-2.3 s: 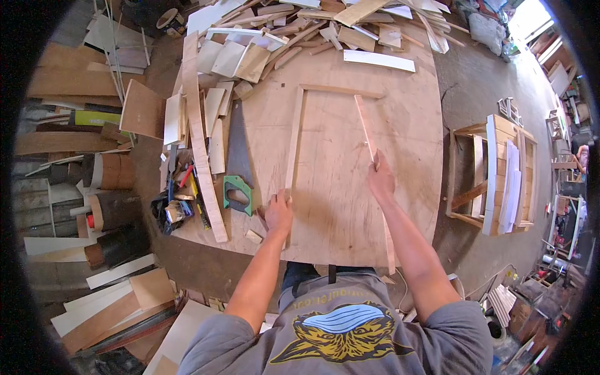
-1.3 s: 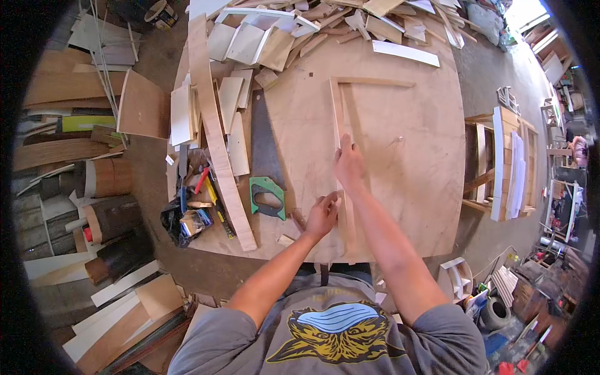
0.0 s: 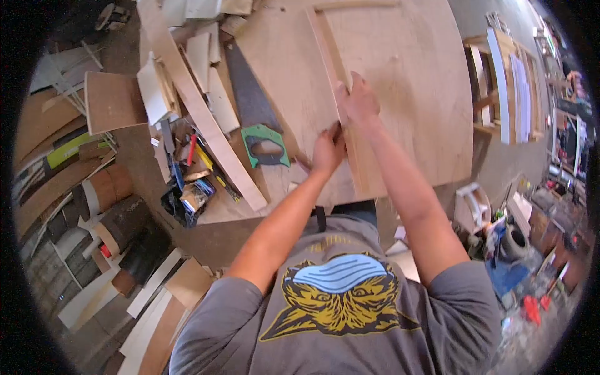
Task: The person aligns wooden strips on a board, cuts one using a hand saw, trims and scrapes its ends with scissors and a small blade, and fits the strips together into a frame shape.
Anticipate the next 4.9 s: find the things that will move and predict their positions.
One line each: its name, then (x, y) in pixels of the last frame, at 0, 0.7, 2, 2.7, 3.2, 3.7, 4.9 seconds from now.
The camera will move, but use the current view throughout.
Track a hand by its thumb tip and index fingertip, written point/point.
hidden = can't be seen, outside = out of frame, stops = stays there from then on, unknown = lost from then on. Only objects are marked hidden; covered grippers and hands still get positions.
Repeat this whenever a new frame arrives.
long thin wooden strip: (341, 108) (338, 106) (238, 117) (312, 131) (457, 181) (465, 156) (453, 149)
hand saw with green handle: (256, 114) (256, 114) (258, 112) (366, 117) (499, 210) (505, 187) (475, 107)
left hand: (346, 132)/(341, 126) (351, 134)/(339, 123) (243, 150)/(251, 153) (301, 194)/(306, 191) (432, 213)/(427, 211) (446, 183)/(439, 176) (436, 191)/(437, 180)
right hand: (343, 87)/(353, 81) (354, 181)/(362, 177) (266, 168)/(264, 159) (388, 174)/(394, 172) (486, 241)/(489, 243) (495, 215)/(498, 214) (476, 116)/(476, 118)

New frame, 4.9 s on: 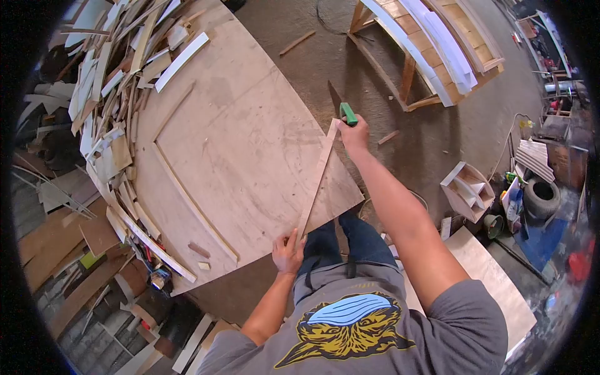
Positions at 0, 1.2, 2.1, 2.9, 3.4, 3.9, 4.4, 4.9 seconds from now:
long thin wooden strip: (316, 183) (323, 150) (327, 127) (328, 127) (328, 127) (328, 127) (329, 127) hidden
hand saw with green handle: (342, 106) (354, 110) (368, 173) (370, 177) (370, 175) (371, 176) (368, 172) (367, 166)
left hand: (303, 240)/(296, 230) (310, 129)/(296, 121) (317, 117)/(286, 116) unknown
right hand: (337, 122)/(343, 122) (351, 129)/(358, 132) (378, 212)/(383, 201) (378, 215)/(383, 203) (380, 212)/(384, 199) (383, 214)/(387, 201) (379, 209)/(383, 196) (381, 202)/(383, 190)

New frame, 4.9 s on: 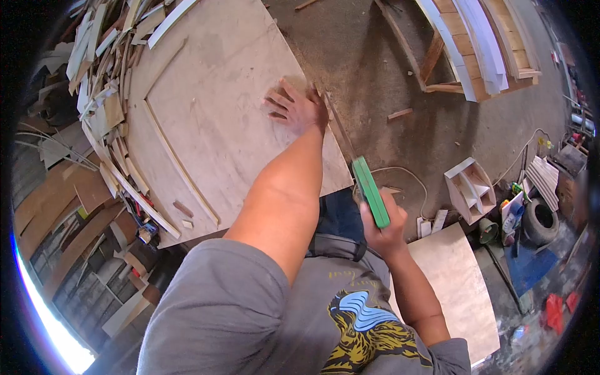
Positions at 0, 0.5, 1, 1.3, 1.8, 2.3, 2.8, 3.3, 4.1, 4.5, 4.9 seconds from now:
hand saw with green handle: (356, 159) (353, 150) (338, 130) (336, 121) (348, 134) (332, 105) (344, 130) (329, 102) (334, 112) (342, 134) (334, 117)
right hand: (363, 205)/(368, 192) (359, 194)/(365, 187) (345, 173)/(353, 174) (340, 160)/(349, 162) (352, 175)/(360, 178) (338, 142)/(345, 145) (344, 168)/(350, 166) (335, 141)/(340, 142) (339, 162)/(344, 159) (344, 178)/(351, 174) (339, 161)/(345, 159)

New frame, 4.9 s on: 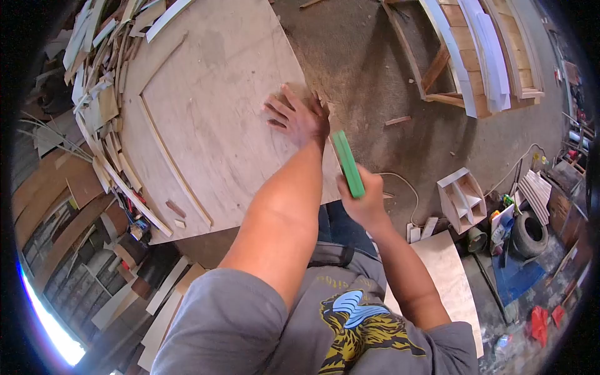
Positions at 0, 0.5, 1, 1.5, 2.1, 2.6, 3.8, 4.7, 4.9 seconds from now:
long thin wooden strip: hidden hidden hidden hidden (325, 113) (311, 143) (305, 208) (331, 270) (319, 279)
hand saw with green handle: (337, 135) (346, 162) (335, 131) (355, 176) (351, 159) (342, 149) (392, 242) (344, 232) (347, 229)
right hand: (339, 180)/(344, 179) (346, 210)/(350, 206) (337, 181)/(343, 177) (356, 215)/(362, 212) (339, 192)/(344, 189) (302, 184)/(314, 175) (344, 254)/(365, 252) (333, 252)/(347, 255) (338, 252)/(350, 251)

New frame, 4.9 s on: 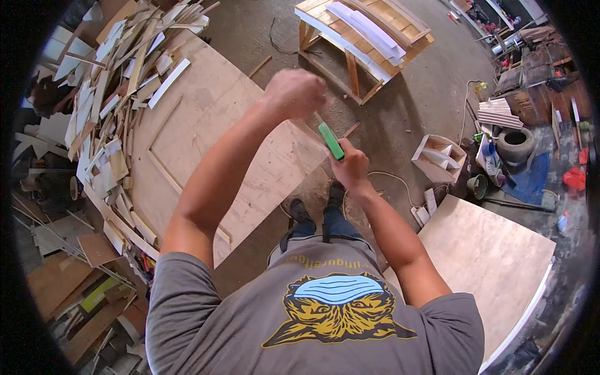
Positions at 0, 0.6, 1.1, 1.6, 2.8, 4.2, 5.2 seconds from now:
long thin wooden strip: (314, 136) (311, 140) (281, 164) (291, 174) (284, 113) hidden (306, 160)
hand saw with green handle: (322, 126) (304, 112) (343, 122) (346, 122) (327, 113) (311, 116) (296, 105)
left hand: (322, 102)/(313, 96) (289, 85)/(288, 87) (285, 104)/(278, 104) (287, 119)/(278, 112) (278, 109)/(268, 111) unknown
right hand: (328, 150)/(336, 146) (311, 134)/(319, 128) (345, 139)/(353, 139) (352, 139)/(359, 138) (336, 130)/(342, 127) (324, 136)/(326, 130) (311, 125)/(311, 117)

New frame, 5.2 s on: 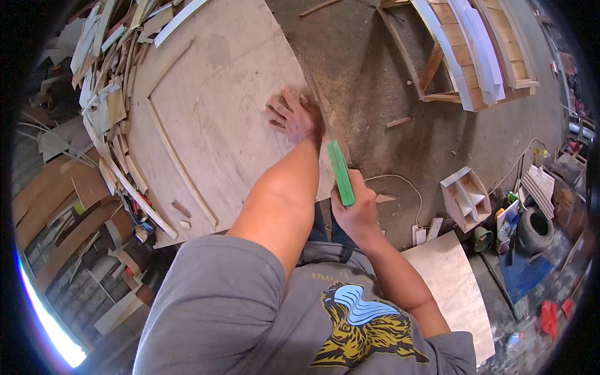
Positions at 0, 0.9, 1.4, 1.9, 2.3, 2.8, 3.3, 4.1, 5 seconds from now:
long thin wooden strip: (322, 192) (322, 196) (323, 198) (323, 200) (323, 199) (323, 200) (322, 199) (301, 158) (217, 206)
hand saw with green handle: (332, 144) (331, 124) (337, 133) (327, 116) (327, 116) (334, 133) (350, 123) (324, 160) (233, 180)
right hand: (339, 188)/(344, 180) (340, 168)/(343, 157) (346, 174)/(349, 169) (334, 159)/(335, 146) (335, 159)/(337, 146) (339, 174)/(341, 163) (352, 157)/(356, 150) (323, 196)/(329, 187) (256, 218)/(250, 210)

